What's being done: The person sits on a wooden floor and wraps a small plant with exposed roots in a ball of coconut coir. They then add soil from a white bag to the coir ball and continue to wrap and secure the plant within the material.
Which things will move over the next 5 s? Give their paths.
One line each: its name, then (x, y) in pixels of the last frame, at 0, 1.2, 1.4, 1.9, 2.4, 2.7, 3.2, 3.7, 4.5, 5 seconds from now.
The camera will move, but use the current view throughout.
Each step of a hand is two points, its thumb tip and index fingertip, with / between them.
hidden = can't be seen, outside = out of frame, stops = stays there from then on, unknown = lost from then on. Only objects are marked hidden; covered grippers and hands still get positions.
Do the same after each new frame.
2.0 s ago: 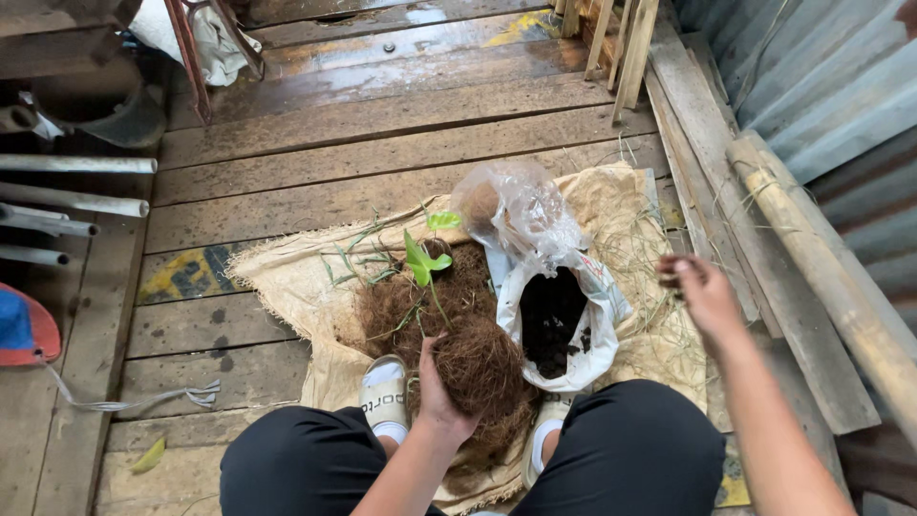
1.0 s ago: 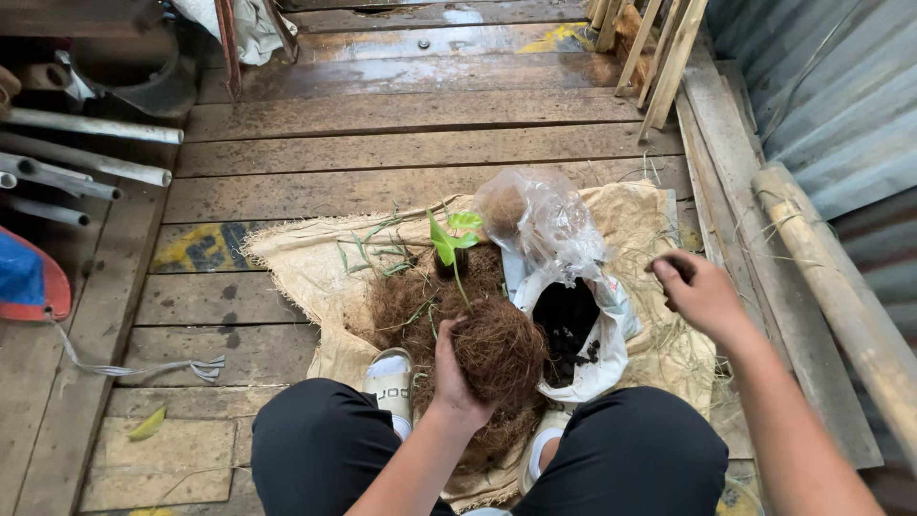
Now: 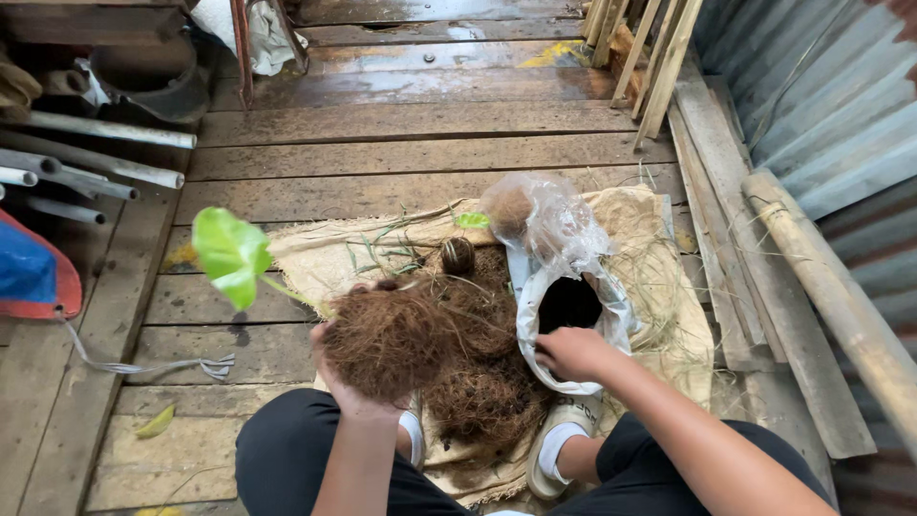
coir ball with small green plant: (381, 344) (483, 360) (442, 331) (401, 317) (455, 335) (496, 364) (398, 318) (461, 338) (410, 318) (432, 324)
thin pale green twine: hidden (508, 295) (547, 287) (622, 273) hidden hidden hidden hidden (582, 246) (595, 253)
left hand: (320, 327)/(363, 296) (450, 319)/(487, 318) (392, 318)/(440, 294) (346, 322)/(382, 291) (409, 304)/(452, 291) (468, 318)/(504, 318) (342, 312)/(383, 280) (419, 305)/(447, 295) (363, 297)/(385, 281) (398, 299)/(417, 285)
right hand: (541, 360)/(544, 348) (560, 276)/(547, 262) (523, 343)/(515, 301) (873, 205)/(876, 185) (553, 303)/(550, 295) (521, 305)/(521, 294) (636, 270)/(649, 263) (760, 221)/(751, 224) (725, 241)/(718, 242) (716, 231)/(720, 219)

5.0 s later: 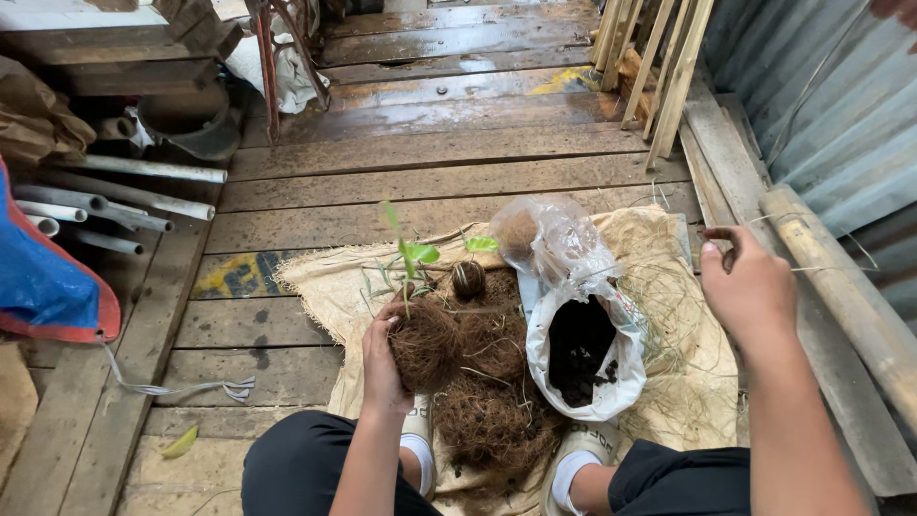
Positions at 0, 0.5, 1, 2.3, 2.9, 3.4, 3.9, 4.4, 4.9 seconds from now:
coir ball with small green plant: (423, 344) (448, 358) (416, 349) (431, 350) (444, 353) (459, 351) (456, 354) (481, 367) (490, 377)
thin pale green twine: (587, 272) (512, 360) (584, 348) (545, 298) (575, 304) (632, 319) (644, 287) hidden hidden
left hand: (389, 320)/(408, 305) (412, 324)/(435, 315) (370, 317)/(402, 305) (388, 323)/(431, 315) (396, 326)/(442, 321) (408, 328)/(461, 321) (412, 328)/(459, 324) (420, 341)/(467, 327) (438, 346)/(459, 325)
right hand: (706, 249)/(712, 238) (504, 400)/(506, 386) (646, 244)/(632, 257) (624, 307)/(610, 293) (724, 321)/(707, 322) (873, 251)/(851, 257) (851, 251)/(830, 246) (522, 344)/(515, 341) (534, 348)/(528, 345)

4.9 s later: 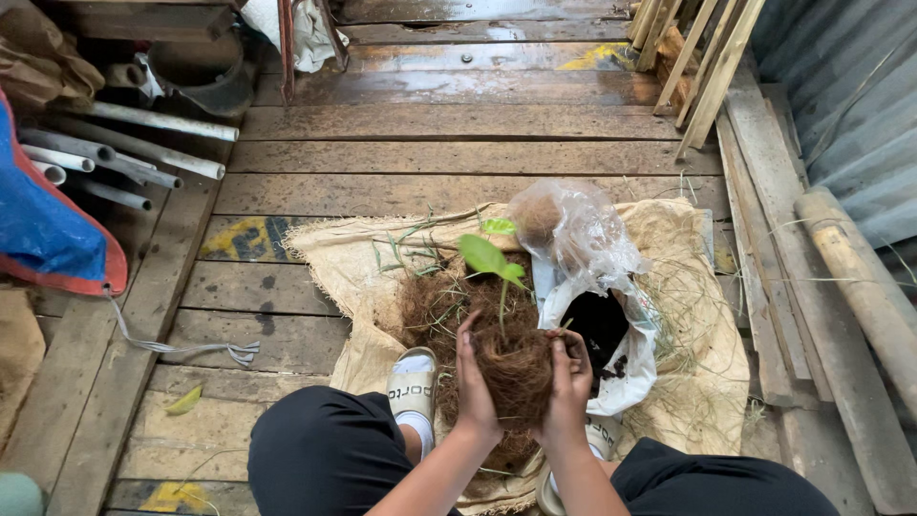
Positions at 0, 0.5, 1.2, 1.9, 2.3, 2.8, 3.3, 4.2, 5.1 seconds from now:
coir ball with small green plant: (513, 370) (506, 371) (503, 364) (520, 372) (512, 372) (516, 369) (509, 370) (536, 356) (532, 356)
left hand: (463, 335)/(484, 314) (448, 337)/(494, 331) (470, 338)/(474, 323) (477, 332)/(499, 323) (478, 334)/(469, 309) (464, 326)/(499, 318) (456, 323)/(459, 301) (475, 362)/(492, 320) (533, 357)/(504, 316)
right hand: (560, 344)/(555, 340) (553, 344)/(549, 339) (528, 356)/(526, 348) (566, 333)/(558, 331) (555, 347)/(551, 344) (561, 348)/(553, 343) (551, 349)/(545, 347) (589, 332)/(580, 326) (575, 344)/(569, 340)

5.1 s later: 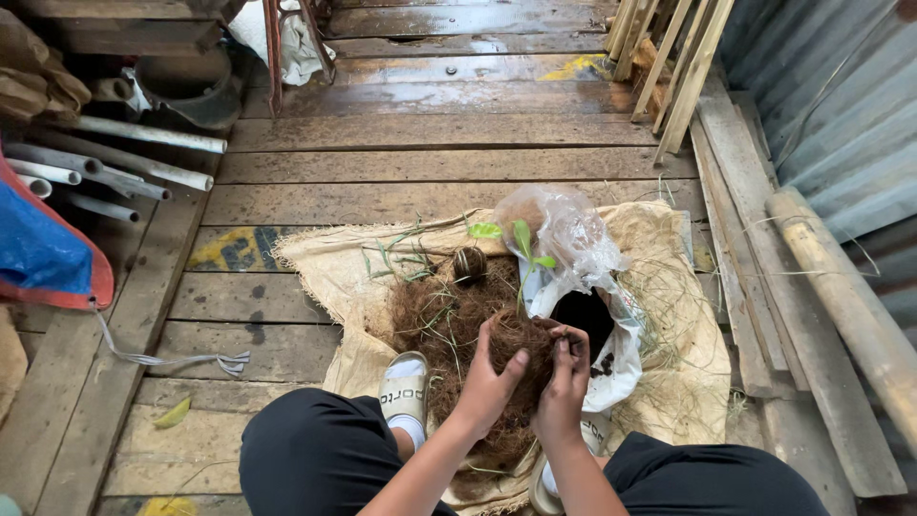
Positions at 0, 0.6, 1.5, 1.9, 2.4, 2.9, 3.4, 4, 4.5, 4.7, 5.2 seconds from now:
coir ball with small green plant: (521, 354) (505, 343) (479, 332) (485, 334) (489, 337) (481, 326) (467, 338) (497, 351) (515, 384) (531, 394) (518, 371)
thin pale green twine: hidden hidden hidden (511, 357) (504, 371) (493, 361) (461, 355) (479, 373) (501, 410) (512, 425) (514, 402)
left hand: (522, 354)/(494, 317) (497, 342)/(473, 315) (481, 335)/(473, 310) (490, 343)/(461, 309) (501, 361)/(473, 315) (479, 341)/(460, 308) (428, 319)/(462, 313) (464, 339)/(497, 336) (508, 382)/(513, 347) (530, 406)/(538, 353) (526, 383)/(517, 326)
right hand: (563, 340)/(557, 337) (556, 348)/(543, 346) (542, 367)/(532, 367) (528, 374)/(521, 378) (513, 369)/(511, 385) (505, 375)/(498, 386) (487, 380)/(481, 380) (524, 366)/(523, 339) (559, 378)/(557, 355) (570, 349)/(572, 348) (558, 347)/(549, 338)

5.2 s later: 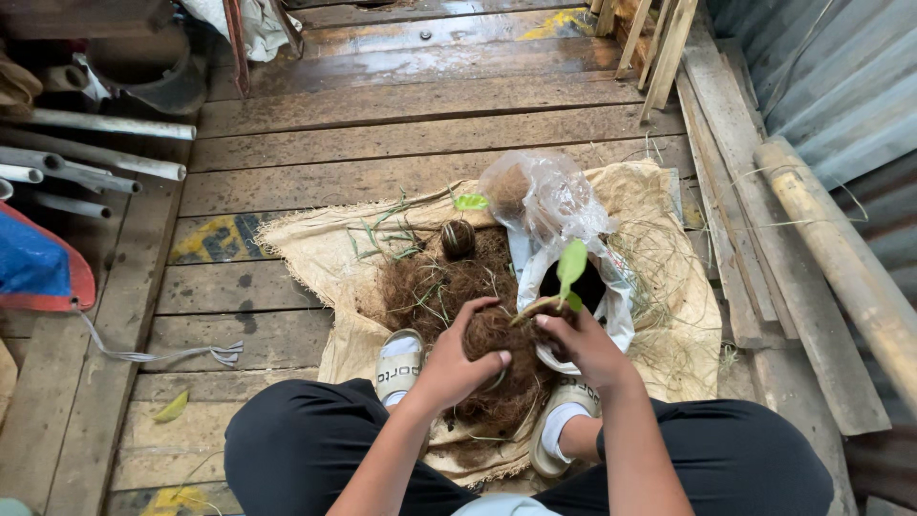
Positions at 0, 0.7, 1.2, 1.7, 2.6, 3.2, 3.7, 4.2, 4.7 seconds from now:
coir ball with small green plant: (499, 348) (481, 316) (443, 300) (460, 308) (504, 358) (461, 311) (476, 311) (460, 303) (480, 321)
thin pale green twine: (499, 378) (488, 314) (448, 326) (455, 319) (500, 361) (468, 305) (483, 309) (460, 304) (481, 323)
left hand: (506, 360)/(496, 302) (484, 321)/(472, 287) (421, 293)/(412, 289) (425, 300)/(450, 299) (500, 370)/(480, 310) (473, 321)/(443, 285) (483, 331)/(448, 293) (443, 304)/(453, 315) (458, 314)/(461, 307)
right hand: (540, 321)/(532, 313) (494, 359)/(491, 336) (469, 372)/(466, 361) (476, 357)/(476, 354) (546, 323)/(549, 315) (487, 370)/(485, 363) (492, 361)/(493, 351) (462, 381)/(467, 383) (499, 351)/(491, 327)

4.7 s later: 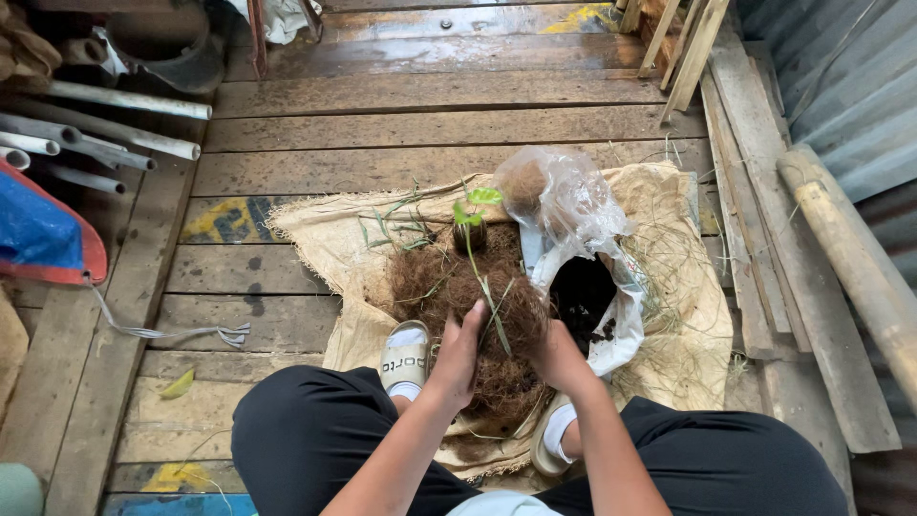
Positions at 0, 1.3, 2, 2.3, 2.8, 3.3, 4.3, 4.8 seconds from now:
coir ball with small green plant: (497, 312) (501, 319) (480, 304) (500, 338) (510, 366) (515, 375) (495, 333) (487, 317)
thin pale green twine: (497, 315) (514, 313) (471, 304) (501, 330) (520, 389) (542, 342) (505, 337) (473, 309)
left hand: (476, 304)/(477, 297) (507, 335)/(487, 290) (455, 292)/(454, 288) (491, 319)/(489, 299) (505, 397)/(506, 313) (510, 408)/(501, 321) (490, 338)/(482, 288) (455, 291)/(453, 273)
right hand: (514, 343)/(507, 319) (557, 331)/(548, 337) (500, 352)/(499, 349) (542, 328)/(540, 310) (556, 315)/(556, 309) (558, 322)/(570, 313) (533, 369)/(520, 364) (526, 387)/(517, 382)

